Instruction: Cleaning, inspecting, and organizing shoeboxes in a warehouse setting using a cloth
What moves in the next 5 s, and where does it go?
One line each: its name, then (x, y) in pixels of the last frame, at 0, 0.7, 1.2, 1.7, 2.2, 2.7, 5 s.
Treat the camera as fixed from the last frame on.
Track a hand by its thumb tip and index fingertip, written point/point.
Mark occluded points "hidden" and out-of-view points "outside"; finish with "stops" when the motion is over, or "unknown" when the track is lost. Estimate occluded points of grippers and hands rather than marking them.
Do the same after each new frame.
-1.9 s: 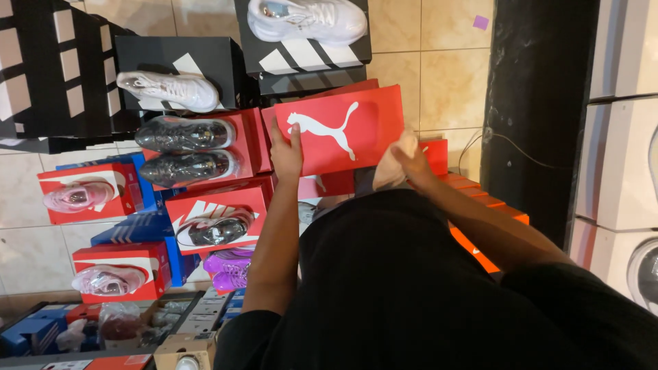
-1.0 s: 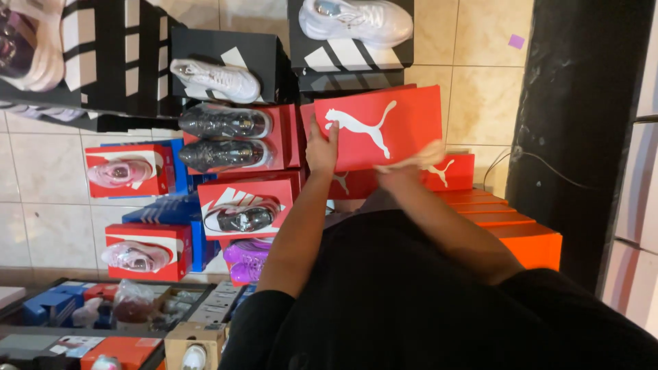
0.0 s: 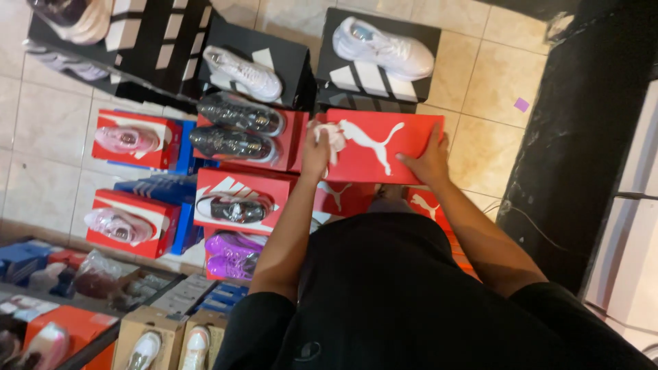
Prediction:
red Puma shoebox with white logo: (382, 147) (381, 150) (375, 156) (387, 120) (371, 121) (375, 121) (369, 148)
pale pink cloth: (328, 139) (327, 136) (315, 188) (344, 99) (369, 92) (392, 89) (262, 197)
left hand: (322, 128)/(313, 118) (324, 127)/(324, 125) (311, 169)/(316, 170) (341, 96)/(317, 83) (384, 101)/(390, 80) (410, 99)/(421, 74) (259, 173)/(265, 165)
right hand: (397, 157)/(440, 121) (395, 158)/(433, 124) (397, 165)/(427, 131) (433, 117)/(433, 100) (415, 126)/(421, 104) (422, 124)/(427, 101) (435, 153)/(431, 132)

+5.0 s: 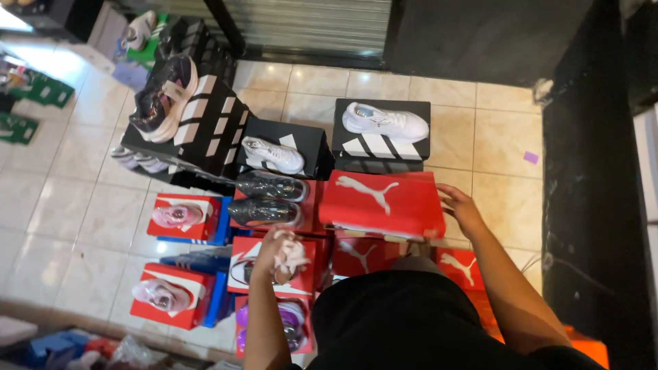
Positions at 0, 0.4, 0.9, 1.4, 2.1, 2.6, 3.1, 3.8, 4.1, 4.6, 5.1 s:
red Puma shoebox with white logo: (382, 203) (379, 205) (419, 211) (534, 246) (490, 267) (486, 272) (481, 267) stops
red Puma shoebox with white logo: (365, 256) (365, 256) (365, 256) (365, 256) (365, 256) (365, 256) (365, 256) (370, 270) (373, 278) (379, 295) (388, 205)
pale pink cloth: (290, 255) (325, 238) (352, 251) (463, 273) (447, 299) (442, 303) (441, 290) (400, 307) (377, 316) (328, 335) (330, 239)
left hand: (287, 232)/(292, 226) (339, 217)/(327, 212) (373, 227)/(351, 216) (478, 261)/(468, 250) (451, 288)/(450, 289) (448, 294)/(445, 294) (444, 283)/(441, 286) (360, 289)/(354, 285) (350, 292)/(338, 287) (340, 312)/(328, 304) (339, 212)/(336, 215)
right hand: (443, 201)/(436, 183) (403, 212)/(427, 200) (452, 203)/(466, 211) (573, 262)/(568, 263) (516, 269)/(516, 268) (513, 281)/(512, 272) (499, 279)/(512, 274) (398, 264)/(403, 258) (395, 276)/(399, 267) (417, 309)/(430, 290) (425, 209)/(440, 196)

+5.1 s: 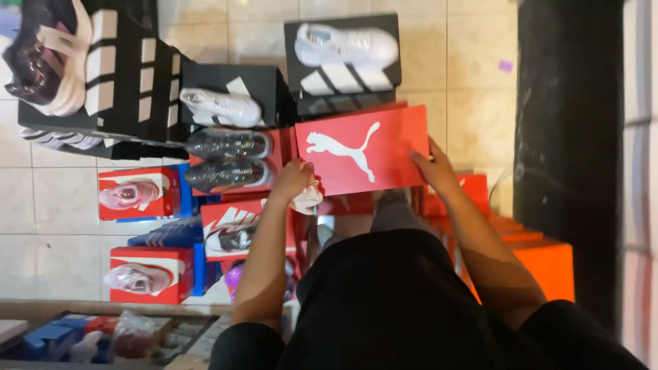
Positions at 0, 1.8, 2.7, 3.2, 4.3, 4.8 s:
red Puma shoebox with white logo: (363, 151) (363, 139) stops
pale pink cloth: (306, 196) (350, 110) (339, 134) (333, 128) (373, 140) (410, 110)
left hand: (311, 166)/(309, 169) (313, 135)/(299, 131) (310, 136)/(300, 131) (306, 141)/(301, 132) (307, 135)/(300, 130) (328, 135)/(302, 131)
right hand: (403, 151)/(418, 133) (338, 120)/(335, 102) (326, 155)/(322, 145) (326, 150)/(315, 137) (356, 160)/(342, 150) (398, 101)/(409, 99)

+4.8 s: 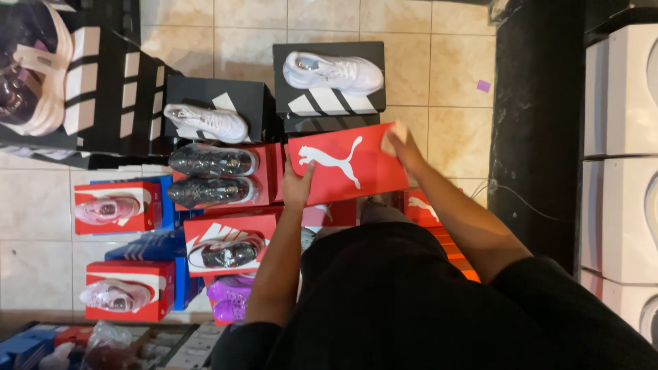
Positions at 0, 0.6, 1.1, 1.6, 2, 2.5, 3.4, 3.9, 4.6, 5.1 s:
red Puma shoebox with white logo: (347, 164) (345, 160) (346, 162) (333, 165) (340, 163) (337, 168) (340, 167) (335, 137) (331, 131) (330, 132)
pale pink cloth: (394, 138) (330, 204) (331, 205) (331, 206) (269, 158) (295, 198) (279, 216) (286, 112) (303, 97) (289, 100)
left hand: (316, 159)/(290, 152) (310, 163)/(286, 152) (313, 164)/(288, 154) (328, 211)/(316, 179) (274, 157)/(262, 150) (295, 191)/(291, 189) (276, 200)/(279, 205) (291, 110)/(272, 106) (330, 114)/(314, 89) (302, 111)/(295, 94)
right hand: (382, 130)/(393, 127) (356, 198)/(317, 208) (350, 216)/(343, 202) (331, 200)/(329, 209) (372, 158)/(397, 125) (358, 166)/(387, 133) (385, 152)/(390, 144) (380, 119)/(385, 93) (376, 121)/(378, 100) (379, 124)/(383, 102)

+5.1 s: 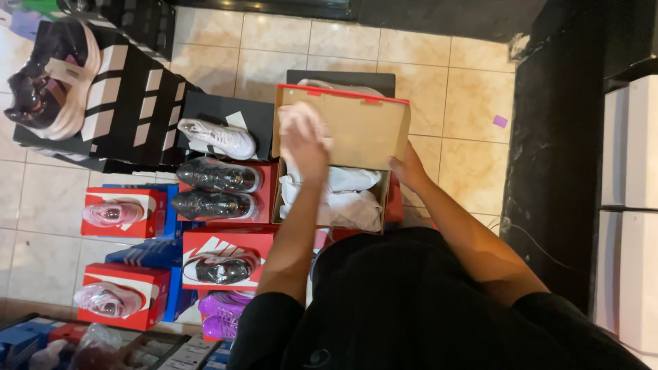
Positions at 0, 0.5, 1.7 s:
pale pink cloth: (303, 127) (303, 122) (297, 150)
left hand: (315, 138)/(309, 122) (328, 133)/(311, 114) (292, 168)/(296, 154)

